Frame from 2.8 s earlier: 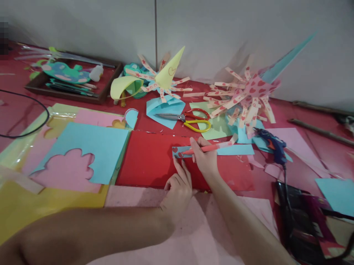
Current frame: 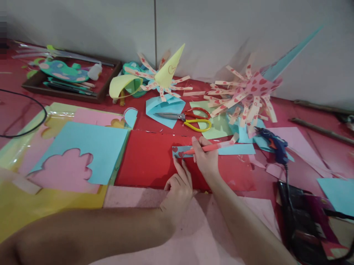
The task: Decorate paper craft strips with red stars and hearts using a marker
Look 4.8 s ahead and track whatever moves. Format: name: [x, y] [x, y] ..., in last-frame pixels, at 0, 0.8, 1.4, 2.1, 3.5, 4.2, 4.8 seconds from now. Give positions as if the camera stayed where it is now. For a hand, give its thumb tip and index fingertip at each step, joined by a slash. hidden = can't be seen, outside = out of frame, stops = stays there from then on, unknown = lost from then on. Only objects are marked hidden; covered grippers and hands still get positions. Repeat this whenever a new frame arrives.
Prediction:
red marker pen: [210, 147] [210, 147] [210, 148] [210, 148] [219, 149] [223, 148] [221, 147]
left hand: [192, 184]/[184, 163] [194, 185]/[183, 163] [195, 185]/[184, 163] [194, 184]/[184, 163] [194, 186]/[188, 160] [198, 184]/[197, 161] [199, 186]/[195, 160]
right hand: [194, 137]/[201, 152] [194, 137]/[200, 152] [195, 137]/[201, 152] [194, 139]/[202, 152] [206, 136]/[209, 152] [212, 134]/[211, 148] [209, 133]/[206, 145]

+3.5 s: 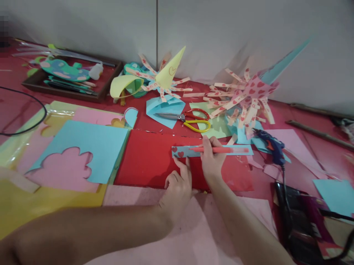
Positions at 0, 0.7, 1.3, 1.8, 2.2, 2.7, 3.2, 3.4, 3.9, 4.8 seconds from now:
left hand: [193, 186]/[187, 160] [196, 184]/[196, 161] [198, 186]/[194, 160] [197, 186]/[193, 160] [196, 186]/[192, 160] stops
right hand: [205, 136]/[208, 152] [211, 135]/[210, 148] [208, 134]/[205, 145] [208, 133]/[205, 145] [206, 133]/[207, 148] [204, 135]/[200, 146] [196, 137]/[192, 146] [196, 136]/[192, 145] [200, 135]/[194, 144] [202, 135]/[197, 145]

